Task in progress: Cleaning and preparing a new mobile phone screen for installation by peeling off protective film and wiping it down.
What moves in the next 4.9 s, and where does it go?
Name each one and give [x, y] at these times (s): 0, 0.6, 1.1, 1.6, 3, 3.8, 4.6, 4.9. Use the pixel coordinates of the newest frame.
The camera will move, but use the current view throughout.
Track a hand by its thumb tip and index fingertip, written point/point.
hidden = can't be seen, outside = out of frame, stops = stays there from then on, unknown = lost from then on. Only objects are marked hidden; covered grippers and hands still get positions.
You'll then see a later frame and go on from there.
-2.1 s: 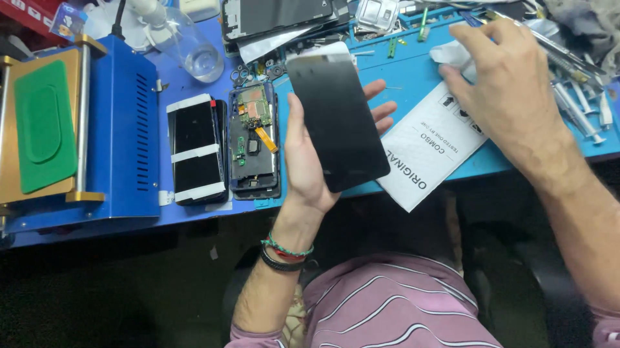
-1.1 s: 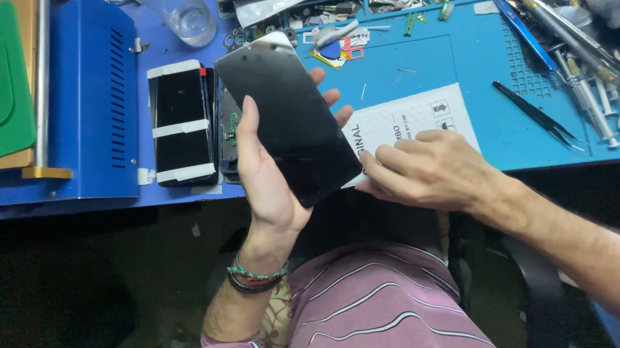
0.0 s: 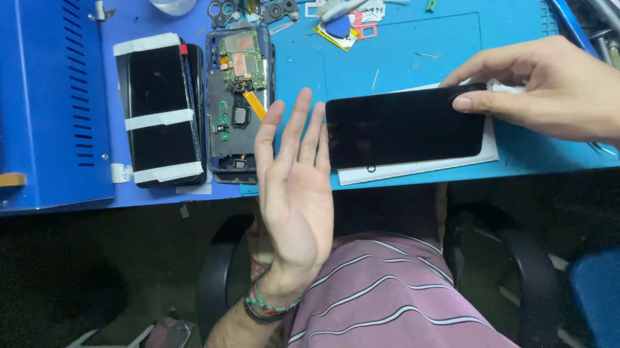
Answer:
black phone screen: [405, 127] [407, 139] stops
white cleaning tissue: [504, 87] [536, 81] stops
brown clasp case with tan lining: hidden hidden outside outside outside [445, 78] [446, 76] [413, 72]
left hand: [286, 148]/[281, 106] [344, 114]/[344, 96] [391, 45]/[381, 41] outside outside [469, 48]/[474, 55] [439, 58]/outside [396, 38]/[423, 51]
right hand: [458, 108]/[445, 86] [489, 79]/[506, 42] [449, 62]/[454, 73] [438, 50]/[432, 48] outside [466, 85]/outside [477, 84]/[507, 75] [439, 122]/[463, 88]

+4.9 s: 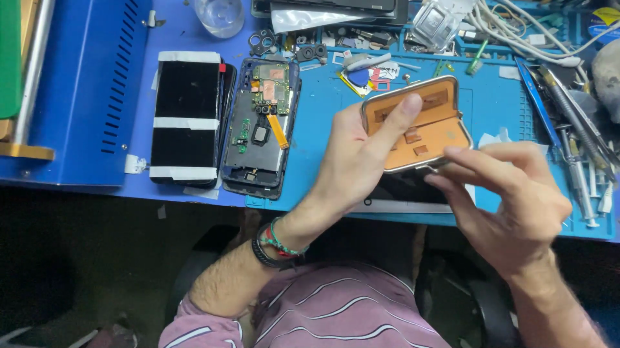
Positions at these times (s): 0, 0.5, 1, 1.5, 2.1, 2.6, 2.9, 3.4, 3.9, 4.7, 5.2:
brown clasp case with tan lining: [417, 126] [423, 151] [430, 161] [432, 169] [333, 139] [349, 169] [354, 159] [396, 130] [422, 133] [417, 129] [399, 139]
left hand: [415, 102]/[431, 114] [420, 124]/[439, 128] [426, 136]/[443, 135] [429, 144]/[448, 146] [323, 138]/[349, 119] [336, 171]/[333, 129] [338, 164]/[337, 137] [377, 135]/[378, 102] [407, 138]/[409, 104] [402, 134]/[402, 100] [386, 141]/[384, 104]
right hand: [434, 172]/[458, 149] [470, 120]/[493, 125] [469, 136]/[507, 125] [467, 145]/[489, 142] [512, 105]/[521, 77] [390, 125]/[379, 125] [399, 126]/[417, 141] [435, 103]/[436, 89] [470, 77]/[437, 88] [457, 109]/[461, 104] [454, 122]/[424, 106]

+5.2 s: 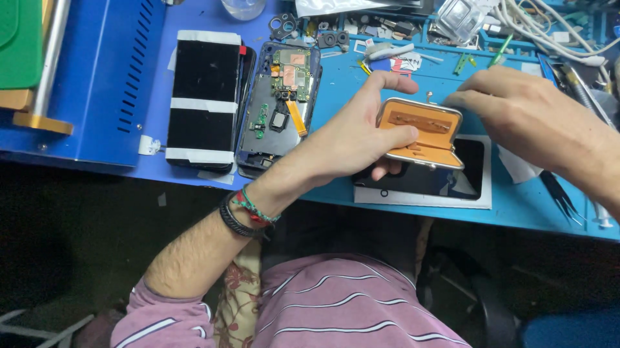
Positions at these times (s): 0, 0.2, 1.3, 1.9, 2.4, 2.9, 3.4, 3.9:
brown clasp case with tan lining: [420, 132] [418, 128] [432, 153] [432, 136] [436, 156] [436, 156] [430, 144] [429, 124]
left hand: [416, 132]/[414, 95] [410, 130]/[409, 95] [420, 144]/[427, 109] [420, 138]/[422, 97] [424, 143]/[428, 107] [423, 144]/[427, 106] [424, 139]/[432, 99] [421, 126]/[419, 91]
right hand: [477, 117]/[448, 99] [468, 95]/[449, 96] [416, 125]/[408, 114] [428, 118]/[431, 106] [415, 128]/[405, 117] [420, 130]/[407, 114] [423, 145]/[415, 120] [494, 164]/[493, 28]

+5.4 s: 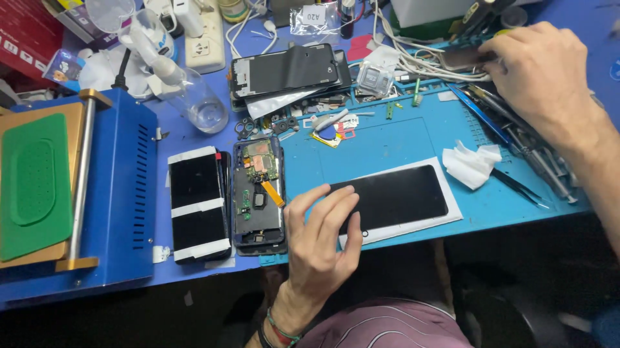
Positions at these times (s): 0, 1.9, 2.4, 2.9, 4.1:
white cleaning tissue: [471, 163] [268, 241] [351, 239] [394, 267] [401, 219]
clear spray bottle: [189, 92] hidden [379, 269] [448, 278] [448, 252]
left hand: [354, 210]/[355, 198] [226, 290]/[205, 277] [311, 302]/[292, 293] [394, 323]/[372, 300] [386, 270]/[377, 257]

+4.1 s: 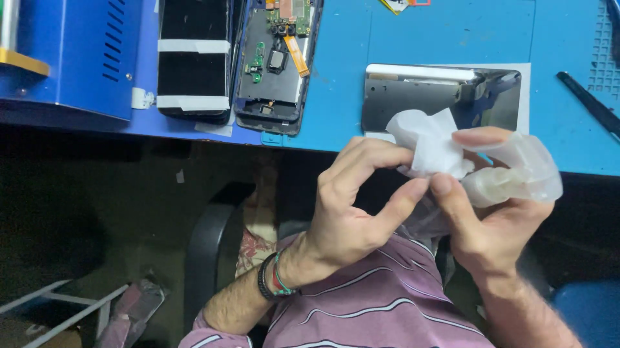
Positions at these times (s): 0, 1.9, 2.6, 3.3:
white cleaning tissue: [429, 143] [270, 162] [390, 171] hidden
clear spray bottle: [489, 186] hidden outside outside
left hand: [419, 180]/[412, 161] [240, 167]/[260, 158] [362, 171]/[376, 162] outside

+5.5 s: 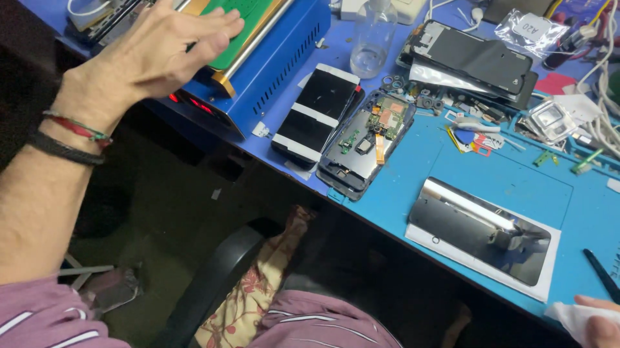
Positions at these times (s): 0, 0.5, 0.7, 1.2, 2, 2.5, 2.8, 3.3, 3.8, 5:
white cleaning tissue: hidden [587, 316] [610, 327] outside [533, 250] [531, 257] [544, 246] [536, 248] [523, 242] [457, 201]

